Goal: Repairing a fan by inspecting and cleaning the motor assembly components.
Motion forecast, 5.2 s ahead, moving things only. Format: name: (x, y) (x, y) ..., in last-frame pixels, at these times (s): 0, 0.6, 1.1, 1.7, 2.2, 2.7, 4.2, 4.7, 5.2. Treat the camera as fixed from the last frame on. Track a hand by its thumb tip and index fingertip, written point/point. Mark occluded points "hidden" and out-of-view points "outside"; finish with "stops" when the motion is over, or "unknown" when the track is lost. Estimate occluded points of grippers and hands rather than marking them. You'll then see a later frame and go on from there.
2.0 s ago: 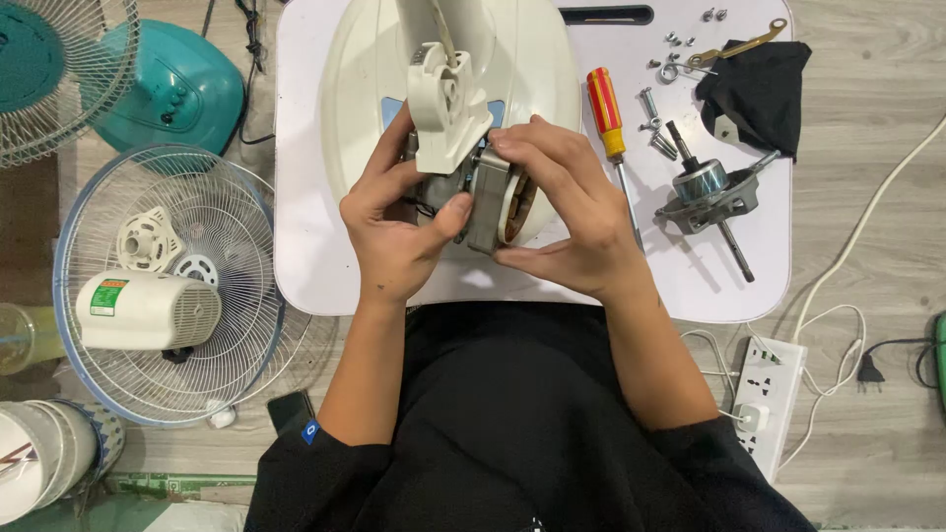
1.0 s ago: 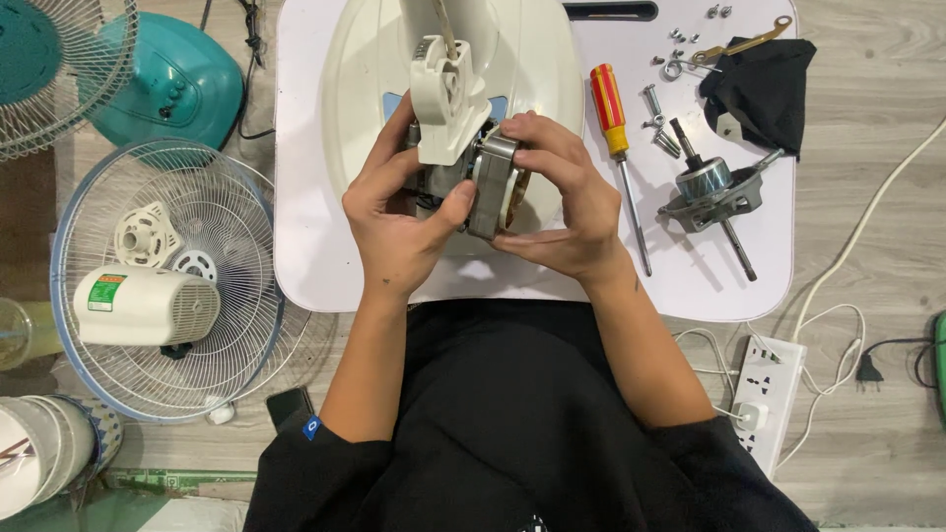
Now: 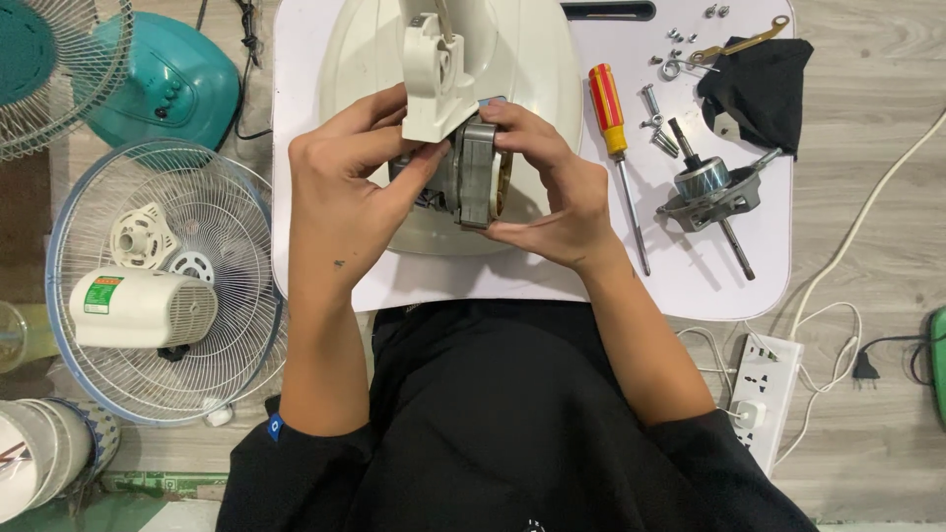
grey metal fan motor stator with gearbox: (458, 173) (471, 168) (487, 164) (498, 159) (487, 153) (485, 159) (489, 180) (480, 191) (483, 192)
left hand: (439, 153)/(437, 129) (436, 143)/(431, 131) (457, 144)/(440, 135) (466, 138)/(442, 141) (492, 248)/(463, 97) (493, 246)/(477, 105) (496, 249)/(482, 126) (492, 255)/(473, 142) (495, 256)/(483, 145)
right hand: (474, 229)/(493, 141) (483, 221)/(503, 138) (497, 220)/(519, 140) (510, 217)/(523, 109) (503, 212)/(517, 82) (516, 236)/(513, 85) (511, 246)/(527, 109) (493, 242)/(498, 125) (502, 253)/(508, 122)

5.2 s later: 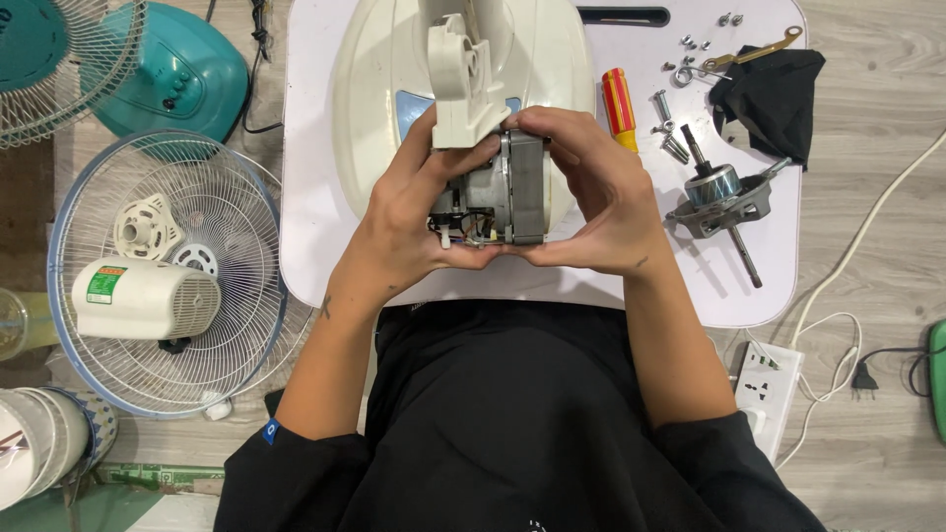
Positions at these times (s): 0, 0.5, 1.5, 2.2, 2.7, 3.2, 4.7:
grey metal fan motor stator with gearbox: (494, 192) (488, 187) (490, 192) (446, 172) (455, 168) (448, 159) (442, 167)
left hand: (504, 256)/(496, 145) (495, 251)/(483, 147) (496, 254)/(479, 137) (459, 225)/(448, 137) (481, 223)/(442, 129) (493, 211)/(427, 126) (459, 234)/(366, 145)
right hand: (512, 254)/(523, 123) (502, 254)/(518, 117) (494, 255)/(515, 127) (435, 223)/(468, 112) (439, 219)/(471, 108) (489, 227)/(510, 122) (501, 329)/(505, 322)

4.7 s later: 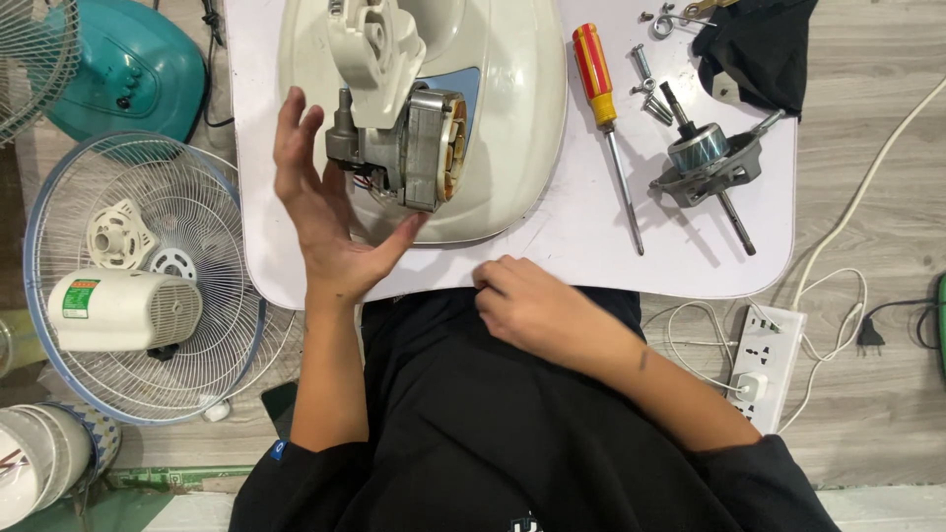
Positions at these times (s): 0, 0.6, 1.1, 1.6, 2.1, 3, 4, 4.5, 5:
grey metal fan motor stator with gearbox: (399, 148) (403, 147) (416, 149) (460, 136) (491, 75) stops
left hand: (431, 216)/(310, 130) (474, 199)/(313, 106) (483, 188)/(346, 128) (482, 179)/(439, 143) (480, 174)/(463, 166) (496, 212)/(461, 165) (496, 206)/(461, 158) stops
right hand: (485, 312)/(488, 305) (565, 148)/(562, 126) (563, 147)/(559, 130) (565, 142)/(558, 133) (570, 146)/(562, 141) (565, 167)/(559, 160) (725, 61)/(725, 53) outside (674, 44)/(671, 31)

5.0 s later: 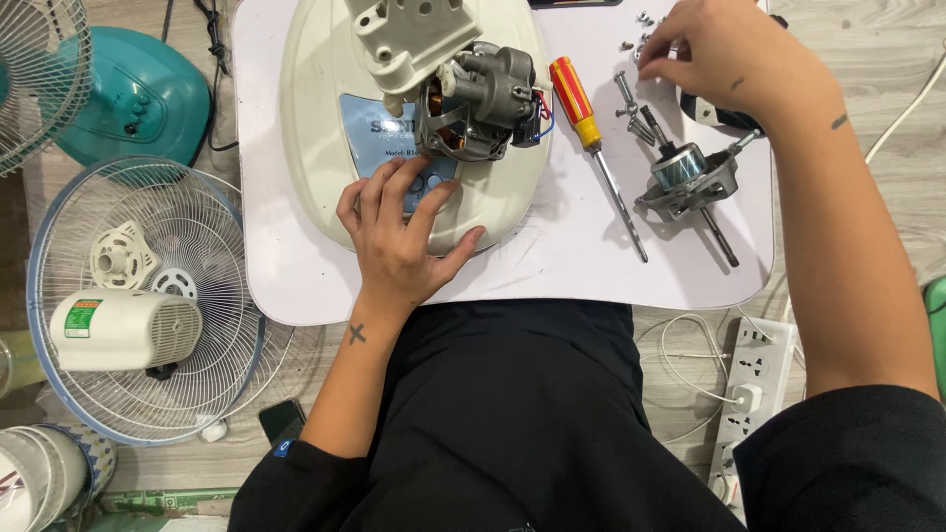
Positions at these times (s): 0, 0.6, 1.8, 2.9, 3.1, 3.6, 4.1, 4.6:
large silver bolt: (624, 87) (624, 87) (624, 87) (633, 75) (631, 71) (626, 60) (646, 58) (646, 58)
right hand: (653, 71)/(650, 59) (649, 94)/(639, 86) (662, 99)/(635, 95) (672, 84)/(659, 75) (665, 76)/(650, 67) (647, 74)/(632, 54) (680, 193)/(731, 105) (630, 206)/(721, 134)

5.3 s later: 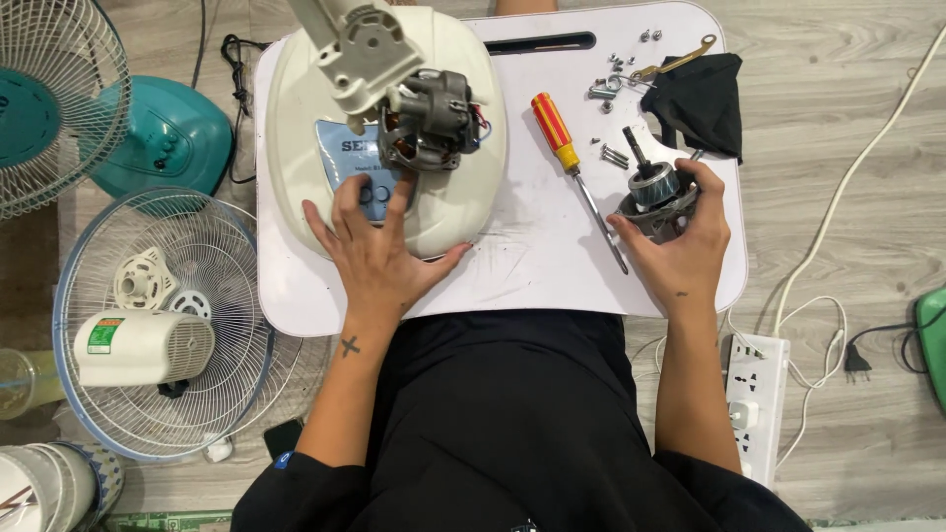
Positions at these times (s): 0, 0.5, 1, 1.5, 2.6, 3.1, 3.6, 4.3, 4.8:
rotor with shaft and metal end housing: (659, 198) (664, 202) (668, 210) (702, 232) (621, 256) (638, 252) (754, 218) (754, 223) (761, 221)
plastic cup of green drink with blue straw: (24, 384) (24, 384) (3, 393) (4, 402) hidden hidden (225, 360) (575, 411) (580, 419)
left hand: (472, 241)/(408, 178) (237, 268)/(174, 259) (22, 372)/outside (54, 400)/outside unknown
right hand: (599, 220)/(678, 163) (606, 231)/(678, 168) (617, 236)/(679, 174) (712, 291)/(722, 170) (693, 297)/(641, 186) (708, 295)/(659, 183) (801, 252)/(780, 169) (830, 232)/(766, 182) (835, 229)/(764, 181)

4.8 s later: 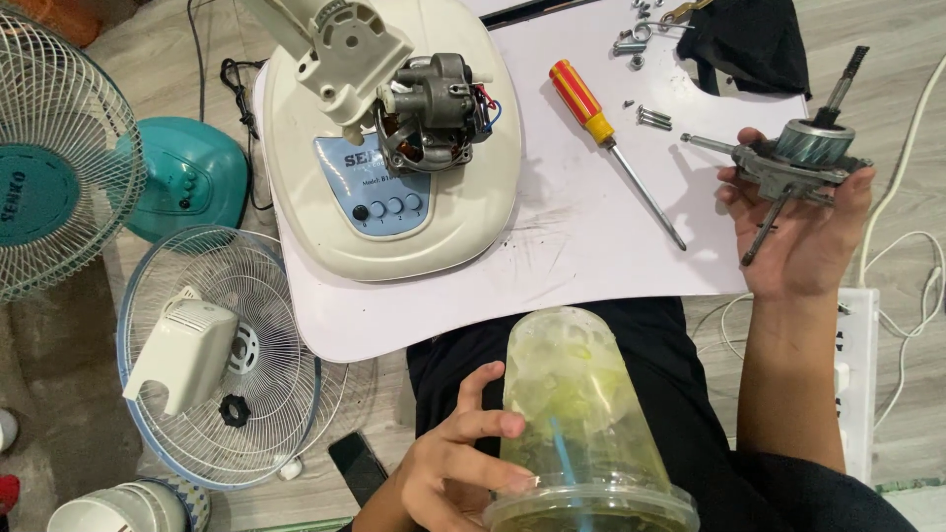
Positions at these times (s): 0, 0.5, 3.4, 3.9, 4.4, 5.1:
rotor with shaft and metal end housing: (801, 161) (801, 156) (660, 169) stops
plastic cup of green drink with blue straw: (579, 429) (562, 420) (91, 417) (112, 409) (103, 420) (121, 423)
left hand: (527, 528)/(503, 531) (521, 531)/outside (95, 421)/(66, 438) (131, 406)/(105, 422) (136, 407)/(93, 418) (494, 353)/(492, 358)

